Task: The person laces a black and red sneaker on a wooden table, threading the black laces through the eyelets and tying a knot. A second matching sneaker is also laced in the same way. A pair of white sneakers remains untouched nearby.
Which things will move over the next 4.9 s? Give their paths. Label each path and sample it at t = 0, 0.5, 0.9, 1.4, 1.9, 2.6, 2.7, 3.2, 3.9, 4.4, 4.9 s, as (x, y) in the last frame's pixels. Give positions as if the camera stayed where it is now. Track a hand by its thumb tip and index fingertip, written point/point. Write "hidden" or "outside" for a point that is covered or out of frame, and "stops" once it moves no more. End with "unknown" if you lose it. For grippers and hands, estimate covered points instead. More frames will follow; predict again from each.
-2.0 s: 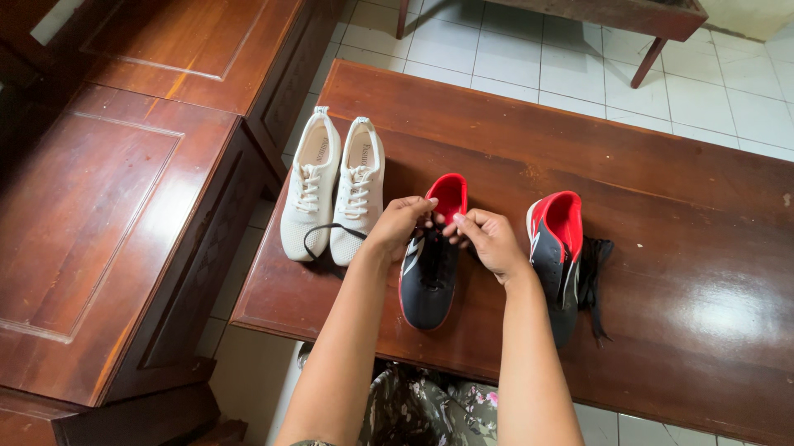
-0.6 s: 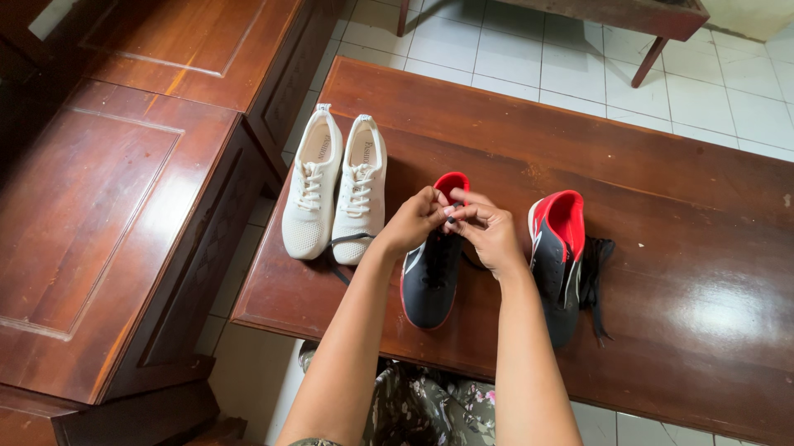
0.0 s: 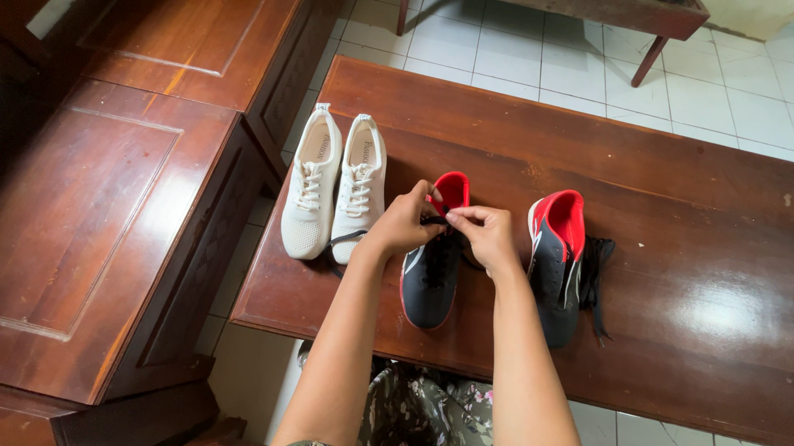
left hand: (441, 228)/(434, 200) (439, 222)/(433, 204) (446, 221)/(441, 220) (440, 230)/(434, 230) (415, 230)/(413, 223) (421, 229)/(416, 220) (417, 222)/(412, 216) (403, 219)/(402, 216) (399, 229)/(395, 223) (386, 219)/(377, 221) (387, 219)/(378, 217)
right hand: (450, 215)/(449, 213) (450, 224)/(453, 236) (455, 221)/(450, 230) (458, 220)/(454, 216) (470, 230)/(471, 224) (465, 229)/(471, 232) (466, 228)/(473, 232) (477, 227)/(483, 228) (490, 232)/(494, 228) (503, 227)/(501, 233) (497, 227)/(483, 232)

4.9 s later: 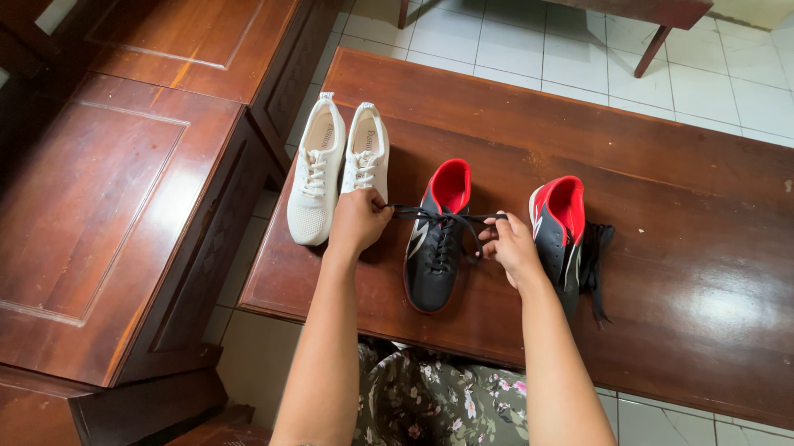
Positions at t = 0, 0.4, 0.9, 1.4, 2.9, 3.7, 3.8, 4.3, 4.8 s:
left hand: (390, 210)/(381, 208) (391, 210)/(384, 205) (391, 211)/(379, 211) (373, 208)/(365, 209) (353, 206)/(355, 215) (348, 201)/(350, 209) (347, 200)/(349, 208) (356, 200)/(358, 209) (430, 207)/(415, 220)
right hand: (500, 218)/(486, 223) (498, 218)/(485, 226) (501, 226)/(504, 221) (505, 229)/(505, 225) (512, 234)/(514, 248) (519, 236)/(517, 245) (521, 237)/(518, 243) (516, 232)/(516, 244) (496, 219)/(507, 196)

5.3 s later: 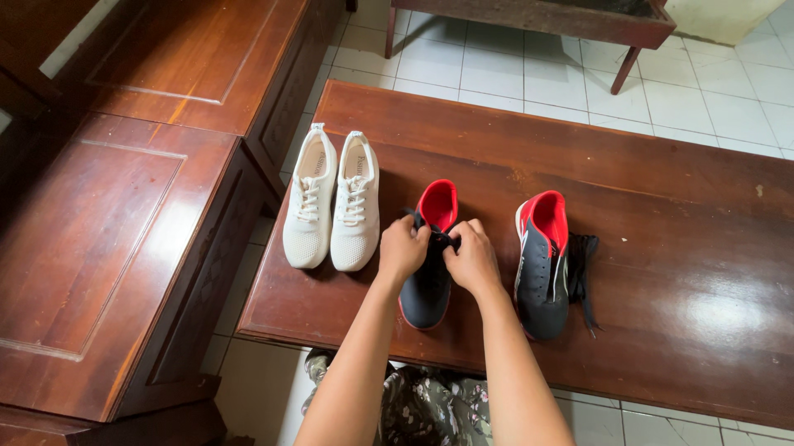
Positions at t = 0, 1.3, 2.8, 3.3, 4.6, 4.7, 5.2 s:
black shoelace: (437, 235) (433, 214) (434, 219) (426, 218) (431, 229) stops
left hand: (425, 225)/(414, 232) (432, 215)/(427, 221) (427, 236)/(436, 221) (428, 235)/(433, 227) (428, 237)/(423, 209) (426, 236)/(421, 208) (429, 231)/(414, 204)
right hand: (449, 247)/(453, 238) (439, 221)/(436, 231) (441, 222)/(433, 209) (440, 221)/(432, 208) (438, 221)/(438, 228) (438, 222)/(438, 228) (438, 234)/(437, 224)

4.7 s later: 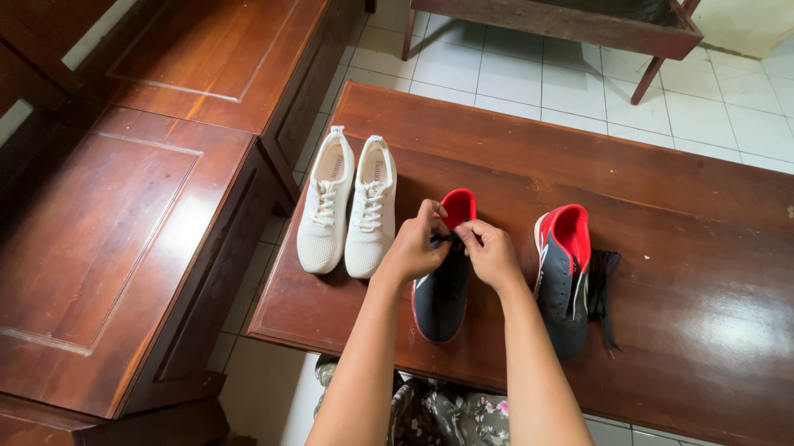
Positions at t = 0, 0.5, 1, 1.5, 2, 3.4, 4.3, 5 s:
left hand: (444, 243)/(440, 215) (447, 238)/(433, 210) (445, 239)/(434, 208) (441, 240)/(433, 212) (436, 238)/(434, 219) (442, 265)/(435, 259) (449, 235)/(449, 228) (452, 229)/(453, 224)
right hand: (456, 228)/(455, 234) (456, 241)/(454, 231) (454, 235)/(449, 226) (453, 239)/(449, 229) (454, 240)/(451, 240) (466, 230)/(462, 228) (479, 225)/(466, 216) (458, 226)/(459, 218)

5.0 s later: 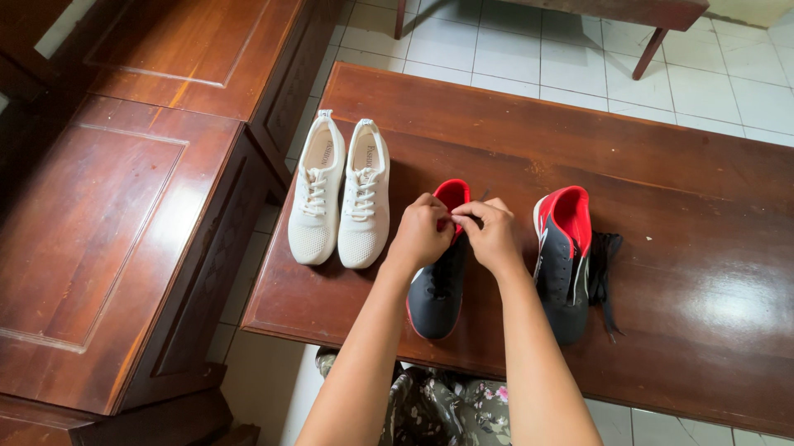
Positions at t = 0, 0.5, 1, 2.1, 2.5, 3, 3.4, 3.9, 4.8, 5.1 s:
black and red sneaker: (439, 264) (441, 264) (438, 262) (445, 239) (444, 236) (446, 235) (447, 236) (448, 238) (440, 223) (429, 210)
left hand: (449, 220)/(449, 215) (452, 237)/(448, 229) (448, 227)/(429, 200) (464, 249)/(425, 195) (462, 244)/(424, 194) (458, 240)/(422, 194) (465, 243)/(422, 194) (468, 246)/(423, 196) (463, 224)/(411, 191) (451, 212)/(406, 183)
right hand: (456, 217)/(457, 209) (467, 217)/(457, 211) (468, 225)/(455, 216) (480, 237)/(462, 201) (474, 237)/(458, 211) (470, 245)/(459, 211) (478, 237)/(462, 196) (472, 240)/(461, 203) (473, 220)/(477, 197) (441, 249)/(457, 208)

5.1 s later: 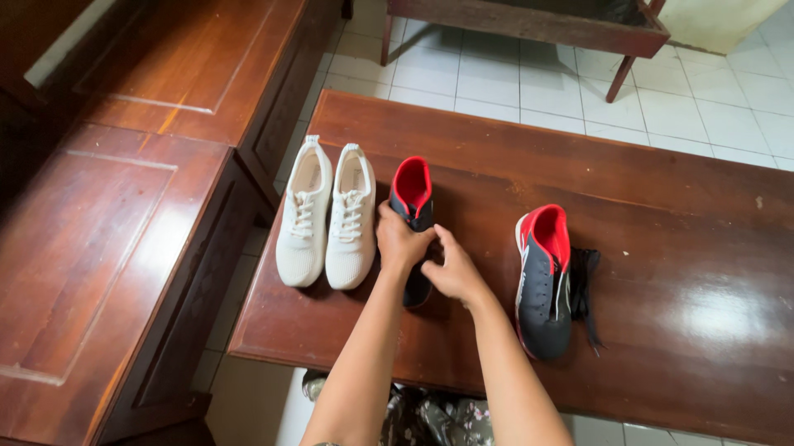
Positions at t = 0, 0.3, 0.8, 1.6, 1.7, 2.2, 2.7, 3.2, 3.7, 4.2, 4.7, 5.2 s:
black and red sneaker: (543, 281) (543, 281) (543, 281) (550, 276) (548, 275) (547, 271) (561, 283) (561, 283) (561, 283) (561, 283) (542, 277) (500, 269)
black shoelace: (583, 285) (583, 285) (583, 285) (583, 285) (583, 285) (580, 278) (613, 292) (640, 282) (645, 247) (562, 287) (512, 257) (487, 244)
left hand: (434, 228)/(390, 201) (432, 218)/(392, 192) (431, 203)/(403, 179) (563, 278)/(543, 244) (569, 290)/(532, 250) (562, 295)/(522, 250) (580, 273)/(574, 258) (571, 236)/(586, 227) (461, 191)/(473, 189) (466, 202)/(477, 213) (517, 255)/(512, 247) (475, 245)/(473, 238)
right hand: (426, 264)/(440, 224) (408, 262)/(440, 215) (426, 237)/(432, 215) (584, 279)/(598, 273) (571, 285)/(591, 281) (565, 293)/(575, 291) (597, 272)/(600, 274) (606, 271)/(606, 262) outside (692, 285)/(693, 288) (563, 255)/(553, 259) (520, 245)/(508, 249)

